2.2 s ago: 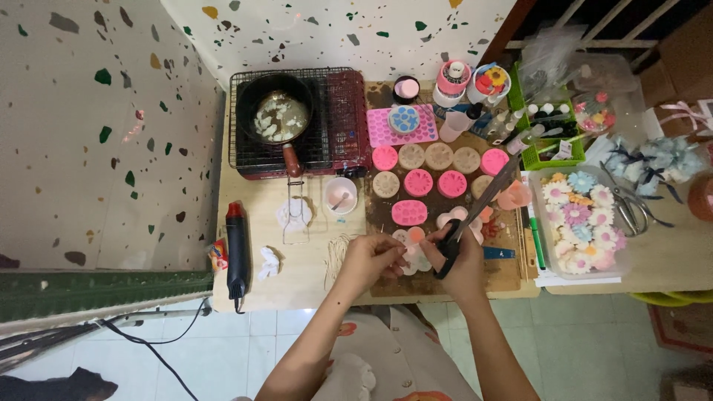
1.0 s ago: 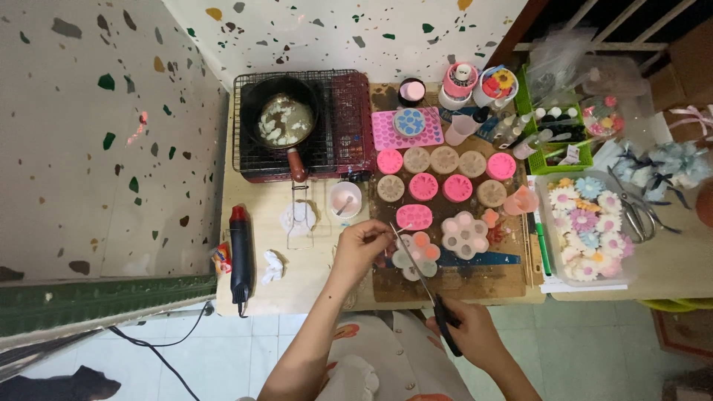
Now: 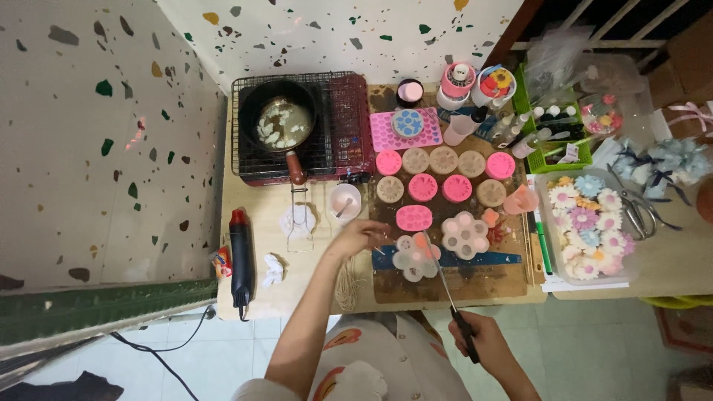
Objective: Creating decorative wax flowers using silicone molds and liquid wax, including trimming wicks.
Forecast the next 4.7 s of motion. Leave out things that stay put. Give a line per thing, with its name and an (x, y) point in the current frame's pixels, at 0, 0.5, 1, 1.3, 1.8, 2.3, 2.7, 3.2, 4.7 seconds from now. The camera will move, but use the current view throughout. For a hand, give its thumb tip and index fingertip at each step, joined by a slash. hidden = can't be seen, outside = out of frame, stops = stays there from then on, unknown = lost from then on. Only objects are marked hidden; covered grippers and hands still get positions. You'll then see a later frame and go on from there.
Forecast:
large black-handled scissors: (453, 309) (453, 318) (463, 233) (473, 233) (470, 271) (442, 304) (443, 306) (438, 304) (443, 315)
short length of wick: (385, 235) (384, 229) (411, 256) (411, 251) (392, 224) (395, 229) (390, 234) (386, 238) (394, 247)
left hand: (383, 244)/(392, 230) (383, 235)/(378, 222) (406, 254)/(399, 225) (401, 255)/(398, 230) (385, 233)/(388, 234) (384, 229)/(390, 230) (373, 226)/(384, 221) (383, 248)/(400, 233) (388, 256)/(410, 243)
right hand: (454, 324)/(456, 338) (447, 331)/(449, 344) (421, 261)/(434, 262) (426, 256)/(442, 257) (456, 268)/(458, 272) (437, 320)/(442, 329) (442, 325)/(451, 332) (437, 334)/(455, 329) (447, 336)/(459, 350)

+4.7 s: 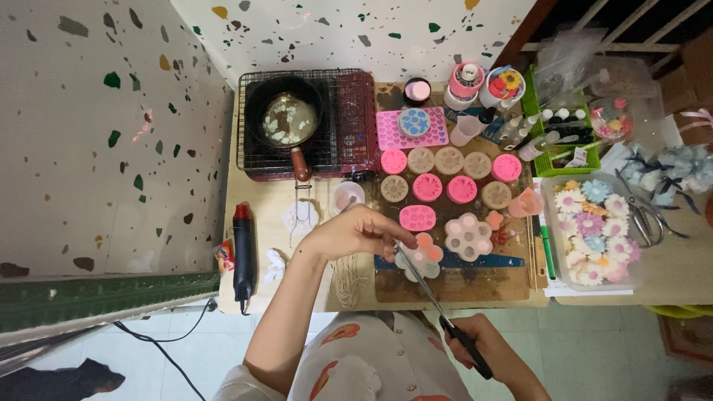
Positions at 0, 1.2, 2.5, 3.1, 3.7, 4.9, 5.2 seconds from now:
large black-handled scissors: (442, 316) (462, 337) (418, 308) (414, 310) (411, 313) (398, 301) (398, 307)
bundle of cream wick string: (348, 281) (348, 281) (348, 281) (303, 275) (323, 264) (324, 283) (321, 296)
short length of wick: (396, 246) (388, 230) hidden hidden hidden hidden hidden
left hand: (389, 254)/(411, 243) (380, 225)/(377, 218) (330, 267)/(325, 266) (335, 255)/(339, 257) (360, 263)/(359, 262) (351, 255)/(353, 255) (354, 251)/(353, 248)
right hand: (445, 337)/(457, 351) (456, 344)/(461, 368) (413, 328)/(431, 340) (407, 325)/(421, 334) (409, 328)/(423, 346) (394, 308)/(408, 328) (404, 322)/(419, 321)

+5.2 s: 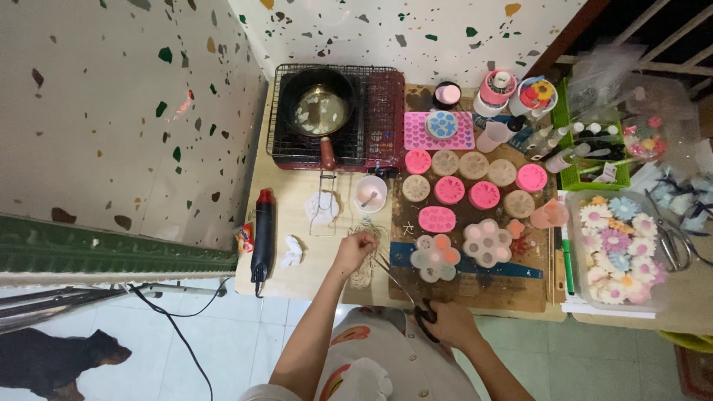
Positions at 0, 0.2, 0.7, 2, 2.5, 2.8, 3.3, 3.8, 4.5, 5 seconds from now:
large black-handled scissors: (413, 303) (412, 298) (418, 298) (424, 288) (424, 294) (423, 293) (418, 295) (415, 296) (420, 294) (435, 307)
bundle of cream wick string: (363, 258) (365, 259) (361, 246) (366, 237) (368, 237) (368, 239) (366, 240) (363, 239) (360, 236) (358, 232)
left hand: (373, 244)/(373, 241) (380, 246)/(380, 246) (384, 254)/(385, 251) (400, 240)/(398, 239) (392, 244)/(394, 231) (394, 247)/(395, 238) (394, 250)/(396, 250) (399, 250)/(394, 248) (396, 253)/(390, 248) (390, 212)/(381, 210)
right hand: (418, 318)/(433, 319) (417, 312)/(432, 318) (414, 306)/(423, 323) (417, 292)/(433, 317) (421, 299)/(422, 318) (417, 298)/(426, 323) (412, 301)/(425, 325) (408, 299)/(420, 320) (416, 301)/(422, 321) (431, 310)/(435, 333)

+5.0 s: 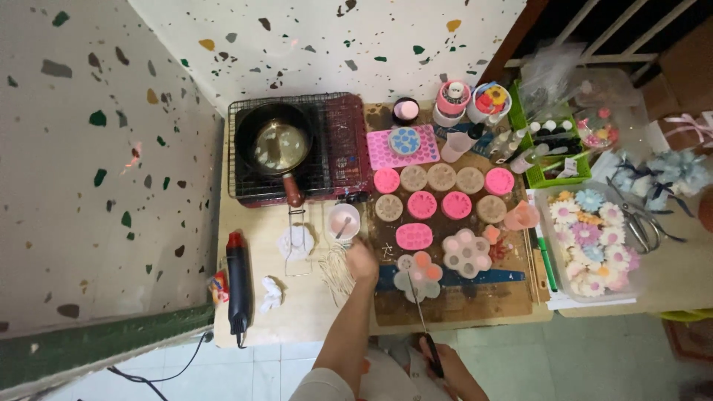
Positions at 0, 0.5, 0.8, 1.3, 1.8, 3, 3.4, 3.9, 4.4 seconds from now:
large black-handled scissors: (426, 332) (431, 334) (428, 332) (409, 319) (448, 328) (436, 325) (424, 321) (419, 322) (414, 320)
left hand: (367, 239)/(357, 238) (369, 238)/(361, 239) (376, 250)/(373, 246) (355, 262)/(357, 266) (371, 243)/(365, 230) (364, 207)/(348, 198) (364, 276)/(364, 267) (360, 286)/(359, 284) (361, 282)/(359, 283)
right hand: (422, 335)/(430, 359) (427, 339)/(434, 365) (424, 336)/(434, 363) (415, 338)/(424, 338) (441, 335)/(444, 351) (431, 338)/(442, 340) (422, 334)/(431, 339) (418, 336)/(427, 338) (415, 335)/(421, 336)

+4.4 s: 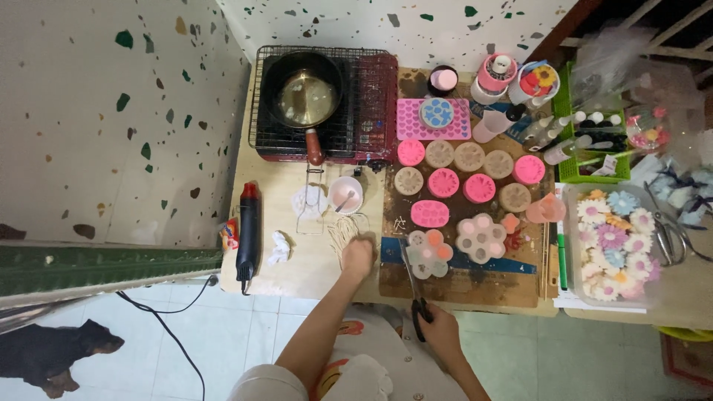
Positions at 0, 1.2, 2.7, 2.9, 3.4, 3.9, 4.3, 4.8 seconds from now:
large black-handled scissors: (416, 295) (410, 296) (412, 302) (412, 302) (418, 297) (436, 305) (428, 310) (418, 308)
bundle of cream wick string: (346, 234) (357, 244) (373, 254) (372, 254) (367, 253) (372, 252) (367, 239) (364, 240)
left hand: (368, 250)/(366, 251) (382, 250)/(384, 249) (383, 256)/(392, 250) (384, 258)/(391, 254) (383, 261)/(386, 258) (394, 235)/(396, 223) (392, 258)/(388, 242) (388, 259)/(386, 256)
right hand: (414, 309)/(419, 312) (405, 305)/(417, 322) (413, 312)/(422, 329) (413, 311)/(421, 328) (422, 305)/(425, 323) (437, 312)/(439, 338) (423, 315)/(433, 340) (413, 318)/(428, 340)

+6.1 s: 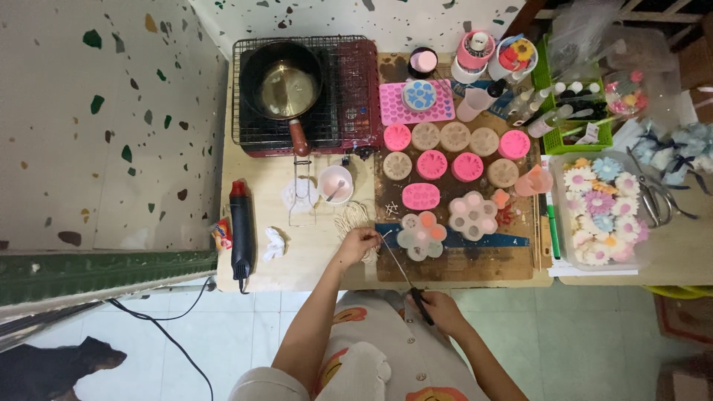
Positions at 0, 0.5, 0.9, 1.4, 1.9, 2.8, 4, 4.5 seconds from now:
large black-handled scissors: (411, 287) (414, 284) (406, 281) (399, 284) (398, 285) (402, 282) (503, 273) (509, 243)
bundle of cream wick string: (355, 228) (352, 225) (342, 222) (342, 222) (346, 227) (348, 225) (324, 226) (324, 226)
left hand: (378, 240)/(380, 242) (376, 239)/(377, 239) (358, 240)/(355, 237) (359, 242)/(355, 234) (367, 240)/(364, 234) (370, 236)/(373, 239) (363, 218)/(359, 212) (398, 223)/(396, 209)
right hand: (409, 296)/(419, 313) (408, 293)/(417, 313) (404, 290)/(414, 310) (399, 294)/(406, 306) (399, 297)/(409, 309) (399, 292)/(411, 310) (484, 279)/(485, 295) (452, 246)/(459, 234)

